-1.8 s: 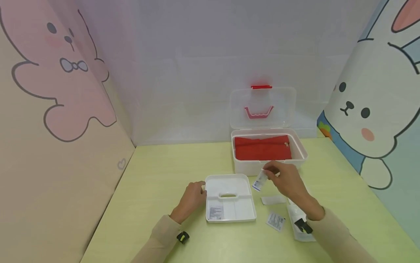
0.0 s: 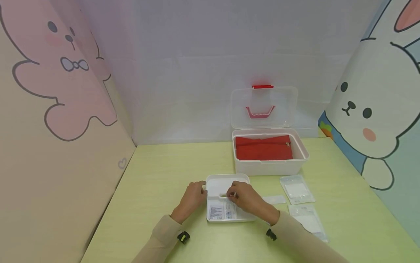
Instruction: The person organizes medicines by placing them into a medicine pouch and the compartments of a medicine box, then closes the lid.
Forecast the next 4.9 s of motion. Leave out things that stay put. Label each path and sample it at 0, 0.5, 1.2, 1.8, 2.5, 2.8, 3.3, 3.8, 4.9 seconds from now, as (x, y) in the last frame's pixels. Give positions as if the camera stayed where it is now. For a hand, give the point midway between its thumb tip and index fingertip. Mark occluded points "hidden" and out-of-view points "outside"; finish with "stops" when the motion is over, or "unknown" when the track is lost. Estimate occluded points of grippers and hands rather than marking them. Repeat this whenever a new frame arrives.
white adhesive bandage strip: (275, 199) (275, 199) (275, 199) (275, 199) (275, 200) (276, 198) (276, 198) (277, 197) (274, 190)
right hand: (227, 198) (232, 193) (269, 181) (278, 194) (280, 200) (280, 199) (280, 199) (280, 199) (280, 190)

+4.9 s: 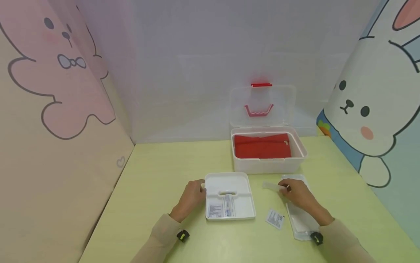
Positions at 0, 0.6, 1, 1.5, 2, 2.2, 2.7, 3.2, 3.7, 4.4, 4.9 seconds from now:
white adhesive bandage strip: (273, 187) (273, 179) (262, 177) (244, 180) (232, 192) (230, 197) (228, 206) stops
right hand: (279, 188) (280, 179) (268, 172) (245, 172) (233, 184) (230, 189) (229, 197) (229, 197) (229, 196) (238, 189) (263, 192)

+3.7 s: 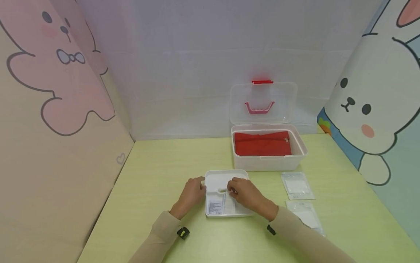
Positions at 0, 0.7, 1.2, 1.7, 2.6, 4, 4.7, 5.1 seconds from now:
square alcohol wipe packet: (273, 215) (273, 215) (273, 215) (273, 215) (273, 212) (261, 188) (245, 197) (244, 202)
right hand: (229, 193) (238, 186) (263, 189) (270, 207) (272, 211) (261, 185) (246, 192) (243, 197)

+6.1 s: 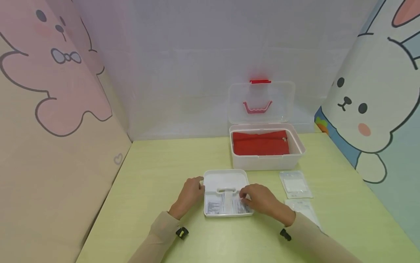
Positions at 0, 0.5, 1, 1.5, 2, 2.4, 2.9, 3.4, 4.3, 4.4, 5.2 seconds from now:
white gauze pad pack: (295, 184) (295, 184) (295, 184) (295, 184) (295, 183) (295, 183) (295, 183) (297, 182) (301, 178) (301, 178) (282, 164)
right hand: (242, 200) (268, 186) (296, 182) (299, 184) (302, 184) (302, 187) (303, 186) (307, 182) (313, 175) (314, 174) (294, 161)

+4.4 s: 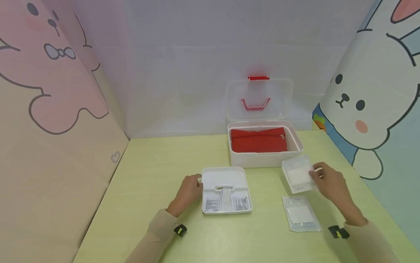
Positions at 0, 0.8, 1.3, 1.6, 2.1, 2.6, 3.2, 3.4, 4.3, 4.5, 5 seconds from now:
white gauze pad pack: (299, 175) (280, 160) (250, 161) (236, 163) (224, 179) stops
right hand: (311, 171) (292, 158) (260, 159) (246, 162) (231, 173) (226, 181) (224, 184) (223, 184) (250, 173) (260, 173) (287, 182)

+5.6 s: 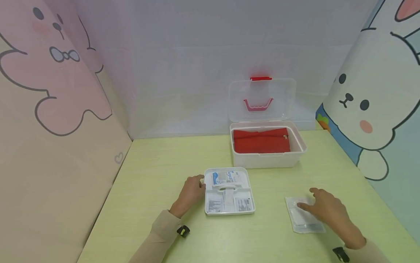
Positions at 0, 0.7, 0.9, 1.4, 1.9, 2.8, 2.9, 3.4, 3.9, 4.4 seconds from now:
white gauze pad pack: (304, 215) (304, 216) (305, 217) (305, 213) (304, 206) (289, 178) (286, 175) (252, 166) (233, 179) (226, 182)
right hand: (304, 199) (305, 208) (305, 209) (308, 200) (309, 189) (295, 163) (290, 161) (253, 162) (232, 170) (225, 178)

